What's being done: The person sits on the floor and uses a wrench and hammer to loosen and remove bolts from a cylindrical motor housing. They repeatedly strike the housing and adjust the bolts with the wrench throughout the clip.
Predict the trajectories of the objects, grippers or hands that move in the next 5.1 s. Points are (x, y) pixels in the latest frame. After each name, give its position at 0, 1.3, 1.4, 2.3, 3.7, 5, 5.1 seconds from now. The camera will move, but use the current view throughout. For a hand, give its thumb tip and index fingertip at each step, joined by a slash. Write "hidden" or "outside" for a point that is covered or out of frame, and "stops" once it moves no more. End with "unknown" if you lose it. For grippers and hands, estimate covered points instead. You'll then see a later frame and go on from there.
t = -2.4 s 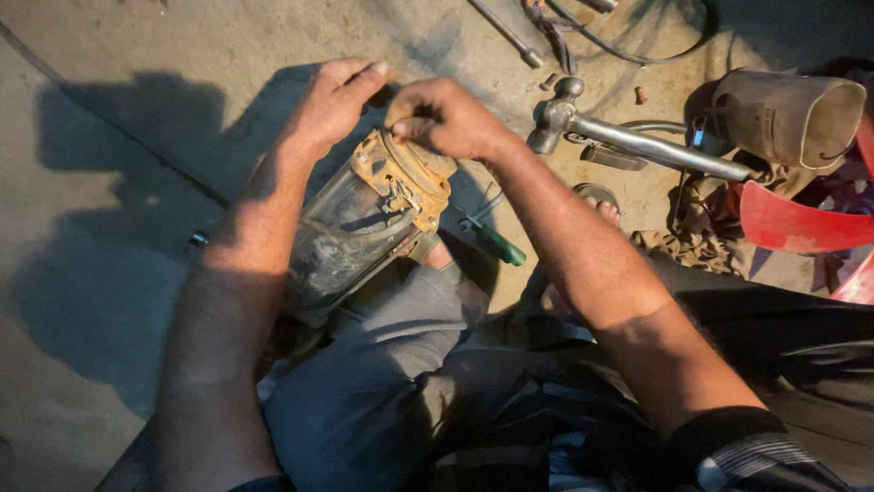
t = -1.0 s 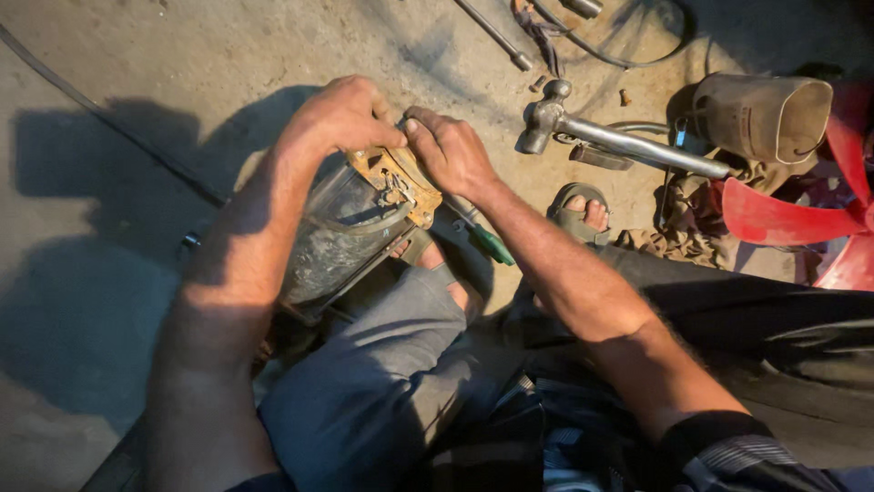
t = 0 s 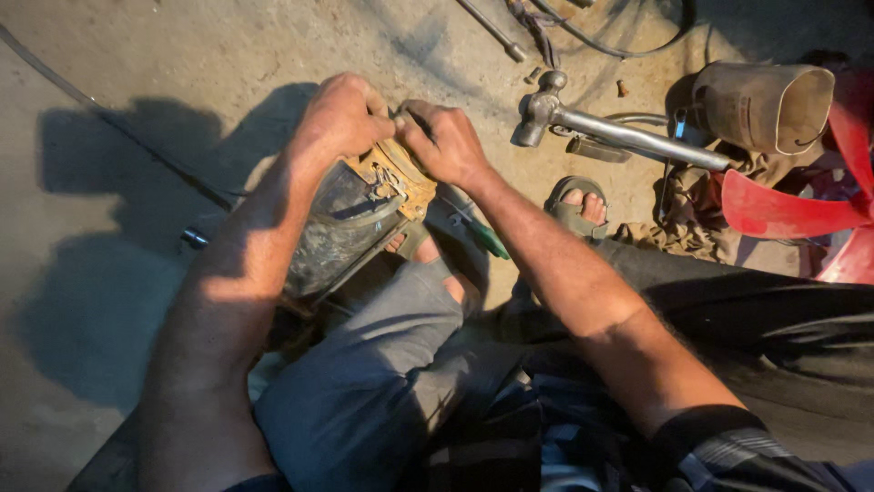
cylindrical pump motor housing: (341, 225) (342, 232) (342, 232) (346, 231) (341, 237) (317, 212) (311, 207)
left hand: (390, 125)/(381, 118) (392, 131)/(371, 126) (394, 139)/(371, 128) (399, 132)/(374, 120) (371, 117)/(364, 111) (335, 262)/(286, 169) (327, 253)/(279, 158)
right hand: (397, 128)/(397, 115) (401, 126)/(408, 123) (402, 131)/(410, 134) (409, 122)/(414, 121) (608, 113)/(611, 100) (424, 153)/(418, 143) (421, 150)/(420, 140)

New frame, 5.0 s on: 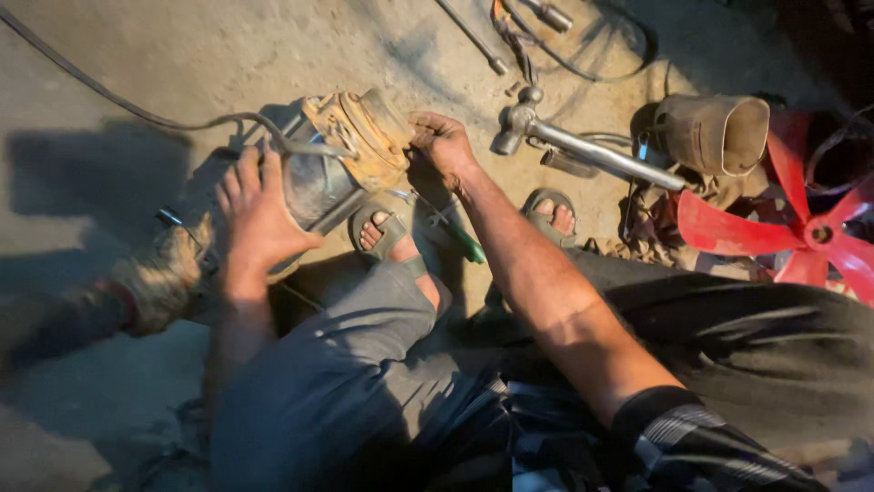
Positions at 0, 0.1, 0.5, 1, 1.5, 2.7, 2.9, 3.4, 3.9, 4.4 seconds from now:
left hand: (319, 243)/(268, 145) (311, 234)/(262, 135) (308, 227)/(261, 132) (297, 216)/(249, 129) (297, 211)/(254, 128) (305, 213)/(260, 136) (312, 218)/(270, 135) (309, 215)/(263, 139) (309, 215)/(252, 136) (310, 216)/(256, 137)
right hand: (411, 137)/(406, 126) (409, 134)/(407, 123) (400, 138)/(399, 131) (387, 134)/(388, 128) (384, 139)/(378, 133) (390, 145)/(387, 138) (385, 147)/(382, 144) stops

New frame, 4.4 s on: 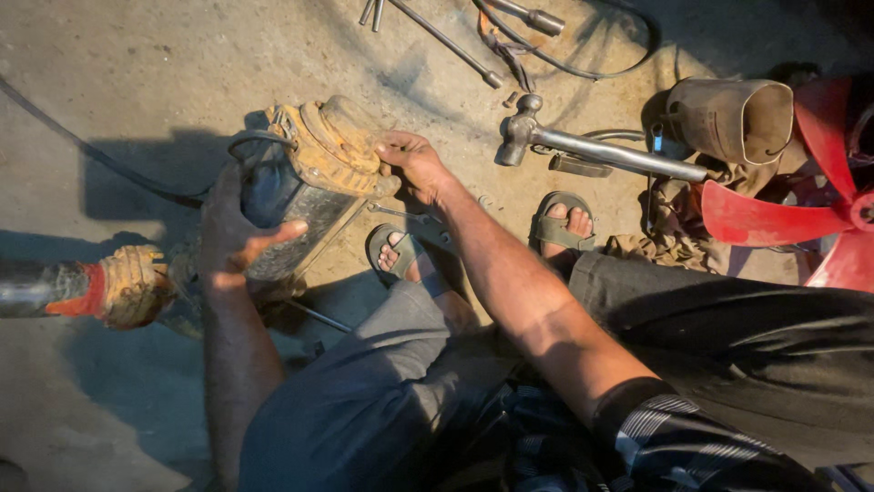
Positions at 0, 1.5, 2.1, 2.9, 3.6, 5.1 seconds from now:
cylindrical pump motor housing: (291, 212) (289, 215) (288, 214) (286, 212) (289, 189) (294, 204)
T-handle socket wrench: (440, 38) (440, 38) (440, 38) (440, 38) (440, 38) (434, 57)
left hand: (305, 229)/(240, 156) (300, 232)/(245, 165) (299, 230)/(239, 164) (301, 232)/(235, 161) (335, 229)/(265, 163) (350, 217)/(273, 175)
right hand: (379, 150)/(374, 146) (380, 148)/(373, 145) (374, 153)/(373, 152) (371, 151)/(366, 142) (447, 142)/(452, 122) (409, 114)/(413, 109)

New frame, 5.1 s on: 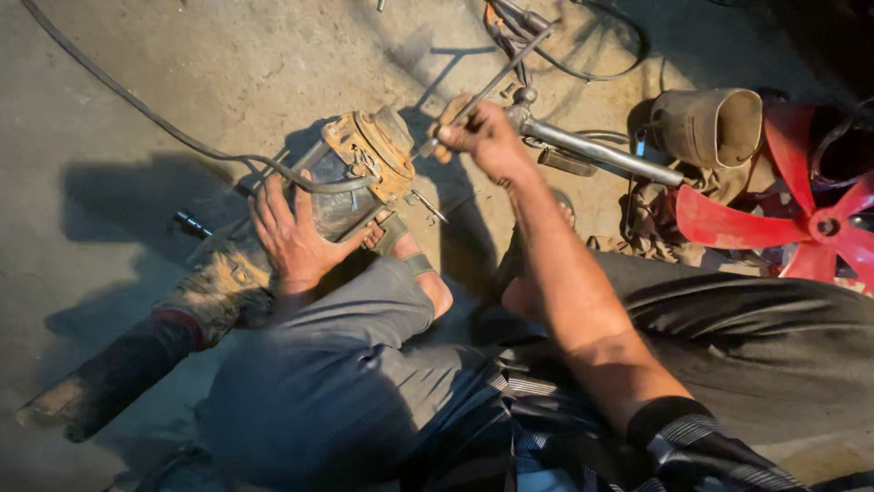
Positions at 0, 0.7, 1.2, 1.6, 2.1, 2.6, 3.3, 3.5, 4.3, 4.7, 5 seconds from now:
cylindrical pump motor housing: (314, 205) (313, 204) (297, 195) stops
T-handle socket wrench: (492, 85) (481, 102) (490, 93) (523, 74) (521, 90) (526, 91) (476, 98) (463, 102) (446, 124) (528, 149) (533, 196)
left hand: (368, 223)/(302, 175) (367, 222)/(300, 174) (313, 145)/(274, 143) (504, 99)/(499, 87) (510, 110)/(500, 114) (512, 103)/(509, 109) (523, 93)/(504, 98) (514, 91)/(499, 97) (516, 90)/(502, 103) (551, 147)/(544, 155) (550, 198)/(549, 192)
right hand: (439, 132)/(443, 128) (428, 146)/(428, 145) (429, 124)/(437, 130) (438, 118)/(442, 122) (553, 77)/(554, 67) (559, 72)/(558, 60) (587, 79)/(572, 48) (577, 60)/(570, 39) (525, 34)/(572, 45) (595, 86)/(615, 65) (586, 113)/(563, 99)

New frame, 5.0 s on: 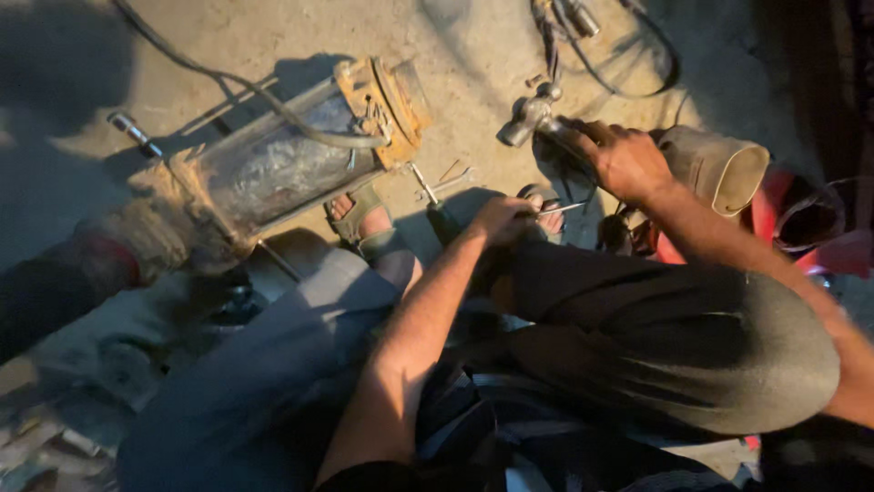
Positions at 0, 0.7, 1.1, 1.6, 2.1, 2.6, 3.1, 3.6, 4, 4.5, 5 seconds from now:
cylindrical pump motor housing: (270, 168) (270, 168) (270, 168) (270, 168) (270, 168) (270, 168) (396, 116) (396, 118) (400, 117) (390, 120) (388, 115)
T-handle socket wrench: (546, 209) (527, 200) (546, 186) (535, 184) (617, 161) stops
open-end spanner: (449, 183) (449, 183) (449, 183) (441, 174) (517, 149) (660, 66) (489, 123) (504, 116) (501, 105) (487, 105) (505, 103)
left hand: (533, 222)/(533, 216) (394, 148)/(387, 153) (396, 161)/(384, 163) (451, 191)/(426, 166) (492, 130)/(496, 141) (589, 6)/outside (424, 72)/(454, 7) (456, 79)/(485, 70) (443, 85)/(459, 25) (443, 91)/(453, 33) (444, 92)/(451, 36)
right hand: (593, 156)/(577, 137) (580, 226)/(579, 209) (584, 224)/(592, 207) (552, 233)/(551, 213) (696, 154)/(702, 135) (595, 52)/outside (475, 134)/(478, 126) (474, 122)/(471, 133) (490, 128)/(493, 117) (478, 130)/(483, 118) (491, 135)/(498, 128)

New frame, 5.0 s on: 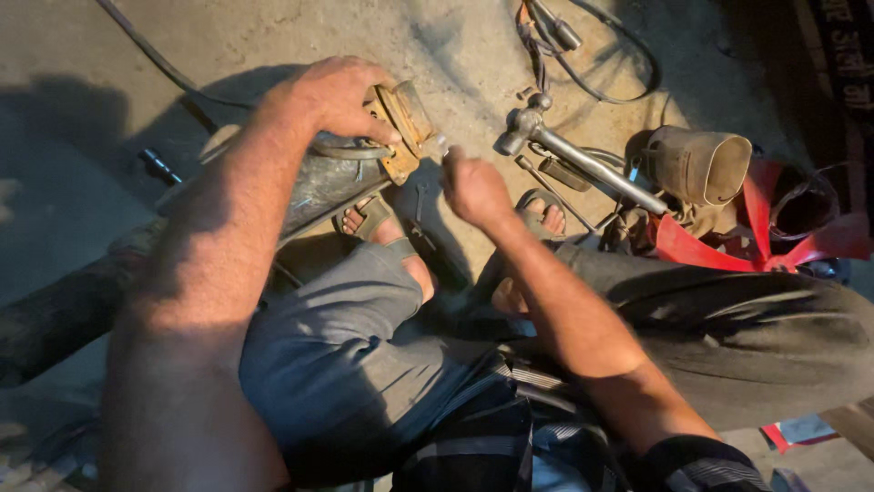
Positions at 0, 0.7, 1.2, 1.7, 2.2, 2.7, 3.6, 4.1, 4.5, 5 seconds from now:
cylindrical pump motor housing: (311, 184) (314, 187) (319, 188) (321, 206) (318, 191) (320, 188) (303, 208) (298, 208) (307, 206) (296, 205)
open-end spanner: (445, 150) (432, 158) (432, 154) (425, 160) (433, 155) (430, 156) (416, 108) (411, 112) (381, 81) (382, 53)
left hand: (389, 143)/(392, 90) (389, 151)/(390, 87) (388, 149)/(390, 86) (381, 159)/(386, 113) (389, 153)/(391, 92) (388, 151)/(390, 88) (392, 108)/(401, 88) (390, 99)/(400, 92) (369, 98)/(383, 88) (365, 77)/(364, 75)
right hand: (445, 175)/(452, 168) (434, 167)/(441, 171) (434, 171)/(442, 160) (441, 173)/(446, 161) (438, 169)/(439, 156) (436, 167)/(443, 161) (425, 121)/(420, 101) (432, 123)/(428, 108) (380, 100)/(390, 76) outside

